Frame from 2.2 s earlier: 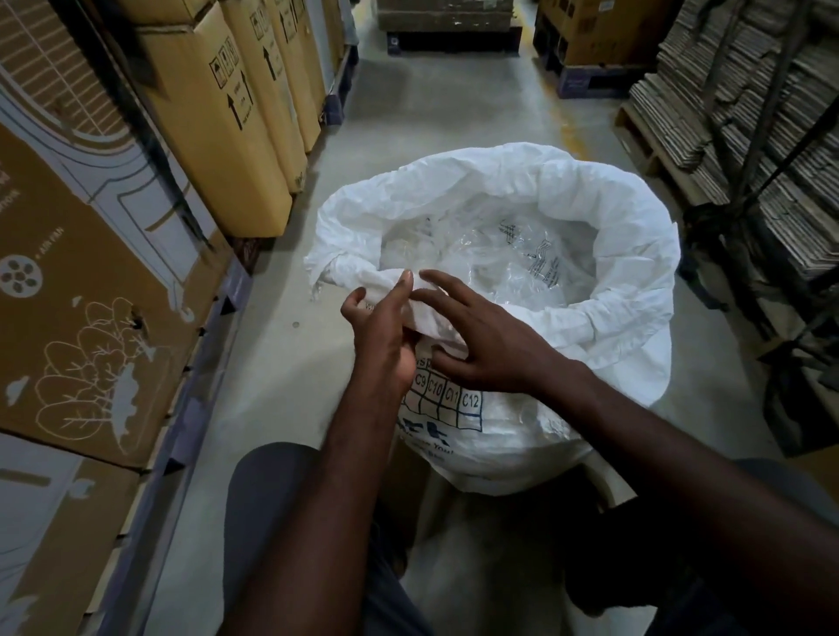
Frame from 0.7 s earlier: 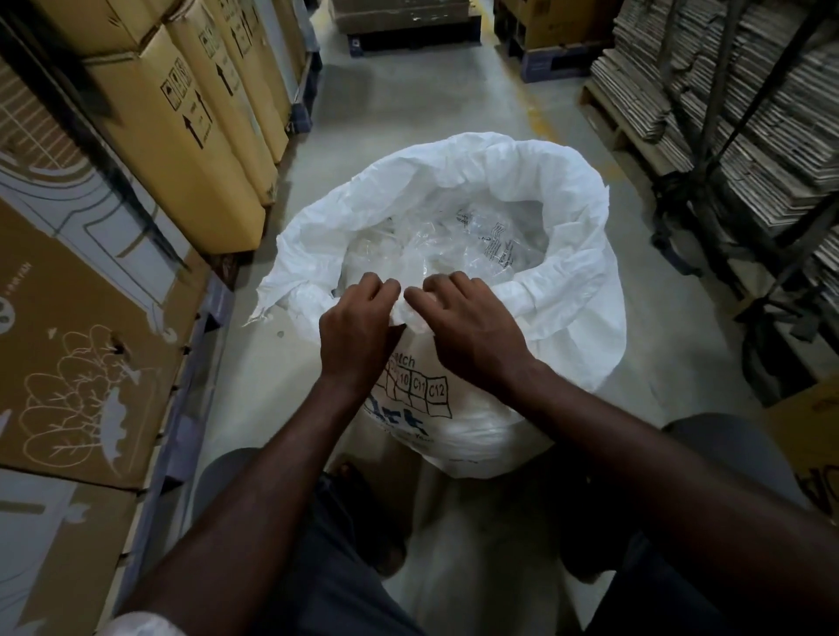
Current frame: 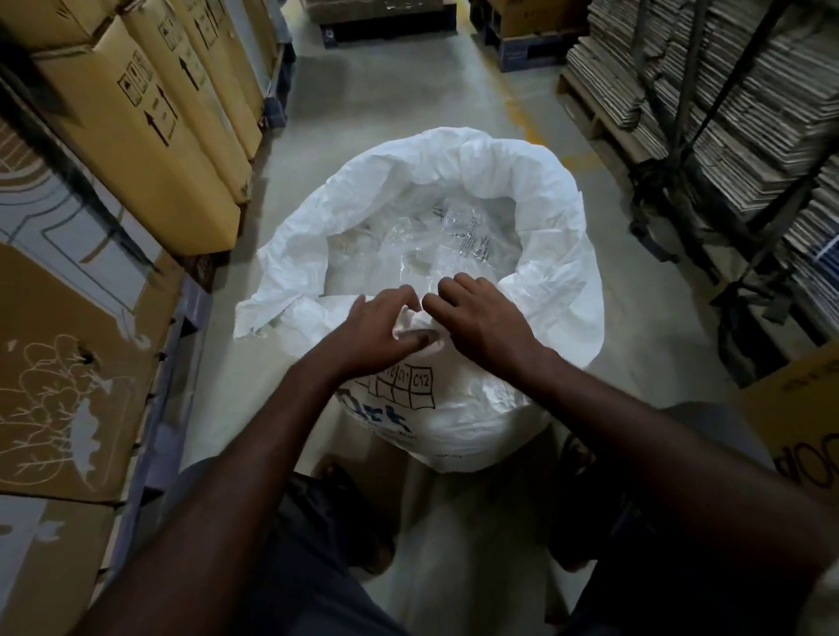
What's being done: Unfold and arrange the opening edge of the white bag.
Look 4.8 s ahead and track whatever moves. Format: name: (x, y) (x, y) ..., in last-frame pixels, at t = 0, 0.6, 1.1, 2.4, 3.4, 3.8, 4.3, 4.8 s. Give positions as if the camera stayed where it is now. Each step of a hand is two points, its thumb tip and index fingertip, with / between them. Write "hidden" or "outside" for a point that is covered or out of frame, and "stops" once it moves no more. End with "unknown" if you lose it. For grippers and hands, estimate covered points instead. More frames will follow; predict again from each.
large white woven sack: (433, 291) (430, 292) (443, 289) (463, 296) (451, 299) (452, 296) (453, 310) (448, 301)
left hand: (435, 337)/(418, 315) (434, 349)/(439, 323) (462, 323)/(461, 306) (540, 200)/(537, 184) (479, 218)/(476, 179) (434, 158)/(435, 161) (436, 143)/(435, 157) (375, 200)/(376, 197)
right hand: (457, 314)/(431, 304) (504, 342)/(472, 298) (504, 314)/(506, 288) (587, 256)/(579, 231) (548, 209)/(548, 182) (512, 211)/(519, 153) (454, 174)/(454, 155) (456, 174)/(456, 141)

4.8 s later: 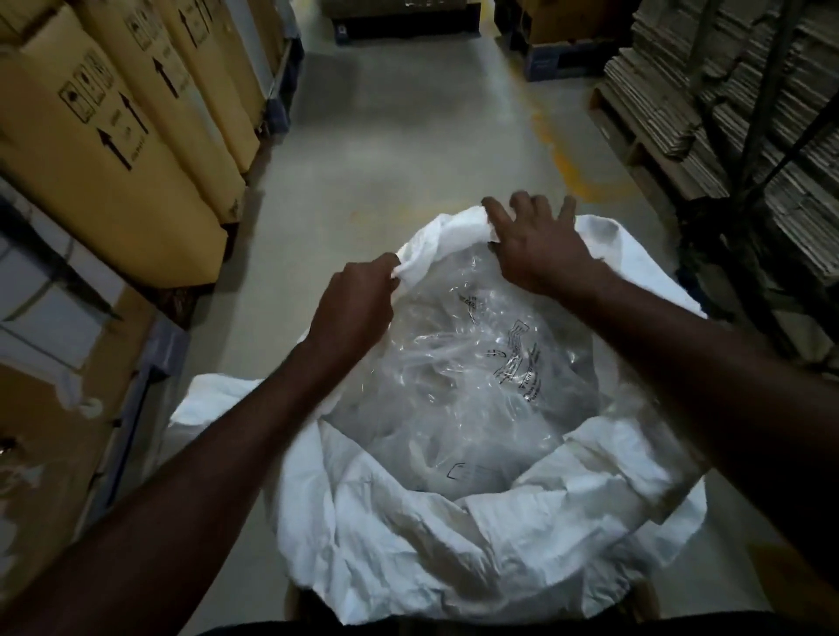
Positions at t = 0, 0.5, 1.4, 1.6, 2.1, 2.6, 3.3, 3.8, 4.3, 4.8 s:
large white woven sack: (478, 426) (508, 423) (527, 415) (531, 411) (521, 416) (533, 442) (505, 434) (509, 450) (499, 460) (501, 462)
left hand: (383, 281)/(386, 275) (372, 278)/(373, 287) (287, 296)/(329, 290) (314, 294)/(280, 287) (291, 317)/(274, 332) (264, 333)/(317, 340) (293, 400)/(290, 364) (325, 472)/(379, 379) (373, 437)/(361, 363) (450, 494)/(445, 463)
right hand: (495, 245)/(497, 200) (393, 282)/(391, 265) (356, 317)/(279, 274) (358, 308)/(328, 291) (352, 328)/(290, 272) (264, 489)/(304, 353) (343, 500)/(317, 375) (431, 447)/(384, 413) (431, 526)/(401, 393) (467, 453)/(440, 423)

